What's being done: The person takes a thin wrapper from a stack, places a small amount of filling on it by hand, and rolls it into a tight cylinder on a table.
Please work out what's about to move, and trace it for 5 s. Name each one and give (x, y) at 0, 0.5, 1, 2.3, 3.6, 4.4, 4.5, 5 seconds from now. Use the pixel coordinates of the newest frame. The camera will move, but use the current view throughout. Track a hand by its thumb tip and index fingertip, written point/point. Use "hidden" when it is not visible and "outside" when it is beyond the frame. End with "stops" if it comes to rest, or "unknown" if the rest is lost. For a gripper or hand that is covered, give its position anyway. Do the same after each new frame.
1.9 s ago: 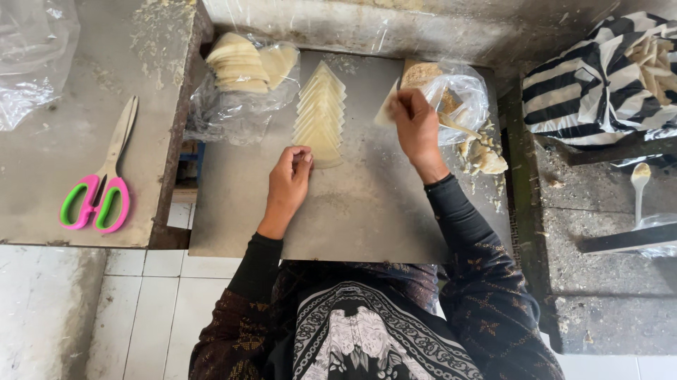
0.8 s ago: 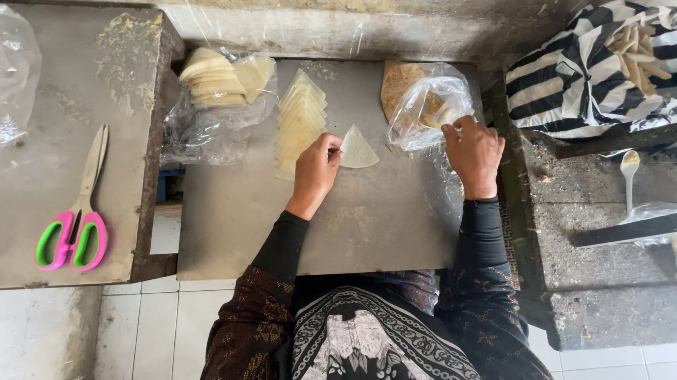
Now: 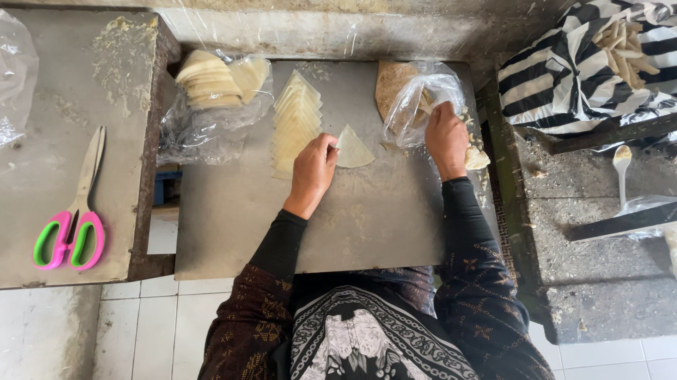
small plastic spoon: (428, 104) (445, 129) (369, 158) (391, 149) (431, 121) stops
left hand: (338, 150)/(332, 144) (335, 154)/(330, 149) (332, 153)/(328, 148) (329, 149)/(328, 149) (337, 160)/(335, 152) (339, 162)/(340, 158) (339, 163)/(341, 158) (340, 168)/(340, 160)
right hand: (437, 112)/(439, 113) (467, 141)/(460, 142) (389, 159)/(388, 159) (413, 155)/(407, 156) (371, 166)/(363, 158) (350, 169)/(348, 161) stops

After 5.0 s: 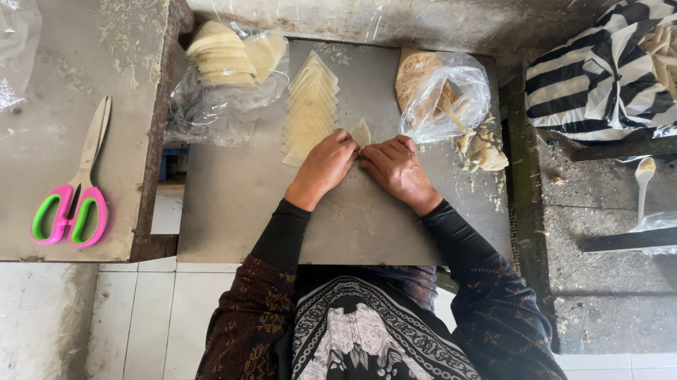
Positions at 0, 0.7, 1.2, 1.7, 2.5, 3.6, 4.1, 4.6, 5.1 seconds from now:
thin triangular pastry wrapper: (362, 137) (362, 146) (362, 145) (361, 145) (360, 144) (359, 143) (362, 133) (430, 109) hidden
left hand: (353, 158)/(354, 149) (356, 151)/(355, 148) (357, 161)/(354, 152) (356, 153)/(351, 145) (352, 145)/(348, 143) (347, 144)/(351, 132) (345, 142)/(352, 130) (303, 154)/(297, 142) (287, 165)/(278, 163)
right hand: (366, 162)/(366, 151) (368, 155)/(368, 146) (365, 158)/(366, 152) (364, 156)/(365, 151) (365, 154)/(364, 143) (378, 155)/(368, 130) (383, 142)/(366, 117) (427, 120)/(426, 113) outside

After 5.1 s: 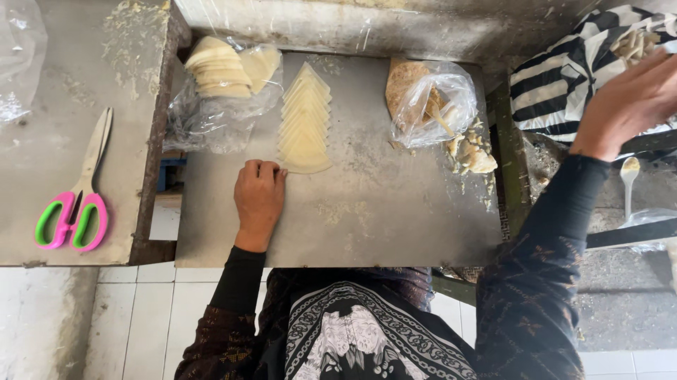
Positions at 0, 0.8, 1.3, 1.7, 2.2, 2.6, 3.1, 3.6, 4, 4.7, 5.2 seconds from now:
thin triangular pastry wrapper: (305, 153) (319, 147) (364, 144) (362, 144) (361, 146) (356, 152) stops
small plastic spoon: (444, 123) (444, 123) (446, 120) (445, 117) (442, 120) (457, 128) (376, 159) (373, 154) (378, 152) (438, 119) (444, 113)
left hand: (284, 171)/(276, 169) (318, 124)/(304, 122) (342, 136)/(336, 133) (344, 148)/(332, 144) (340, 151)/(336, 147) (337, 155)/(335, 154) (336, 153)/(331, 148) (335, 154)/(331, 149) (336, 153)/(331, 148) (338, 149)/(336, 144) (338, 152)/(337, 146)
right hand: (660, 62)/(664, 50) (396, 135)/(391, 130) (446, 127)/(452, 124) (449, 128)/(454, 128) (446, 128)/(446, 131) (472, 138)/(466, 140) (398, 163)/(397, 164) (392, 158)/(392, 156) (399, 156)/(400, 153) (459, 128)/(461, 130) (460, 124)/(462, 127)

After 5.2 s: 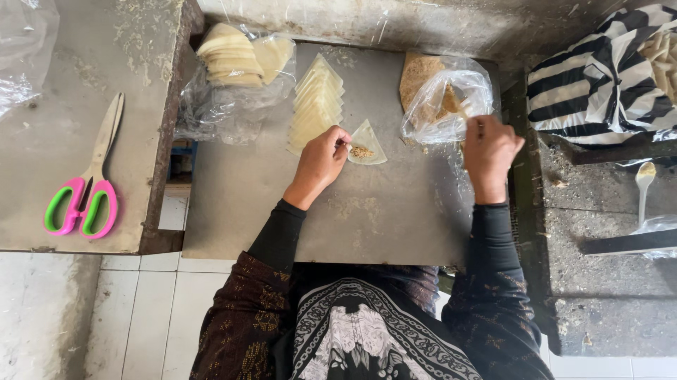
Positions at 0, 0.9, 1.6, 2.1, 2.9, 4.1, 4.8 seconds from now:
small plastic spoon: (457, 109) (446, 123) stops
left hand: (345, 145)/(345, 139) (352, 147)/(352, 142) (353, 150)/(352, 141) (354, 151)/(357, 144) (355, 153)/(358, 147) (357, 162)/(356, 149) (357, 152)/(355, 146)
right hand: (473, 120)/(474, 124) (387, 164)/(383, 155) (381, 151)/(375, 143) (367, 156)/(366, 148) (369, 166)/(367, 152) (371, 156)/(367, 146) (370, 158)/(368, 151)

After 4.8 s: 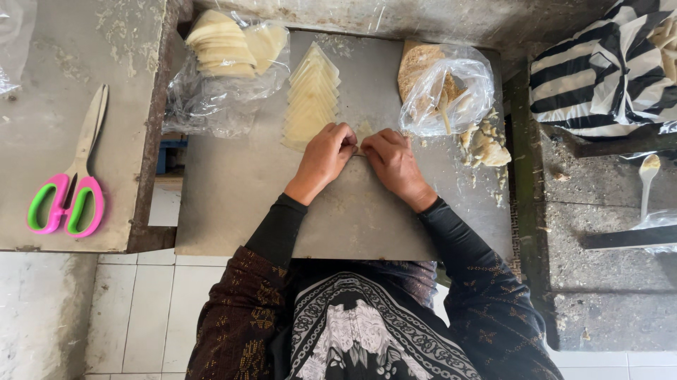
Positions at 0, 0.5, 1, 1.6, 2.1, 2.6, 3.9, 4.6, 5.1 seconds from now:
thin triangular pastry wrapper: (361, 139) (361, 138) (361, 138) (360, 139) (362, 139) (362, 136) (367, 127) outside hidden
left hand: (353, 146)/(351, 140) (354, 149)/(352, 145) (355, 145)/(351, 139) (354, 141)/(350, 141) (354, 143)/(351, 137) (353, 134)/(350, 132) (353, 131)/(358, 121) (284, 149)/(277, 141) (289, 143)/(279, 142)
right hand: (366, 152)/(364, 145) (362, 152)/(363, 145) (363, 151)/(364, 145) (365, 147)/(365, 140) (369, 144)/(368, 136) (370, 143)/(369, 132) (373, 132)/(371, 117) outside (414, 130)/(412, 122)

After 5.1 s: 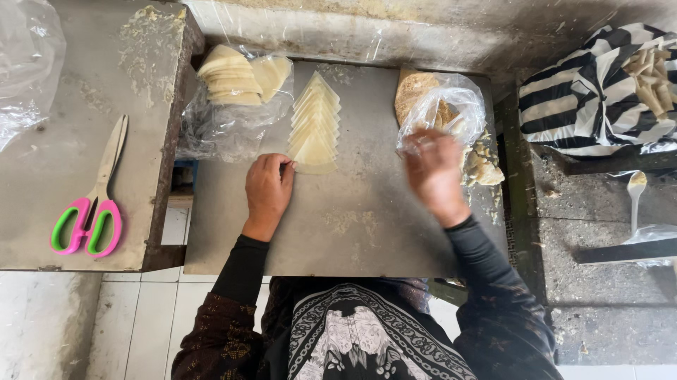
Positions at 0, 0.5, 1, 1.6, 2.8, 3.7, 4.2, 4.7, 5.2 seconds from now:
thin triangular pastry wrapper: (313, 152) (309, 141) (386, 108) (366, 153) (366, 161) stops
small plastic spoon: (439, 122) (439, 122) (439, 122) (439, 122) (445, 132) (448, 134) (441, 161) (381, 162) (389, 157)
left hand: (295, 163)/(286, 162) (297, 160)/(291, 151) (319, 163)/(315, 153) (352, 159)/(346, 152) stops
right hand: (411, 150)/(409, 143) (309, 163)/(310, 155) (378, 117)/(378, 116) (371, 173)/(365, 163) (445, 142)/(454, 132) (462, 140)/(459, 138) (462, 170)/(458, 164) (398, 165)/(395, 161) (409, 165)/(405, 160)

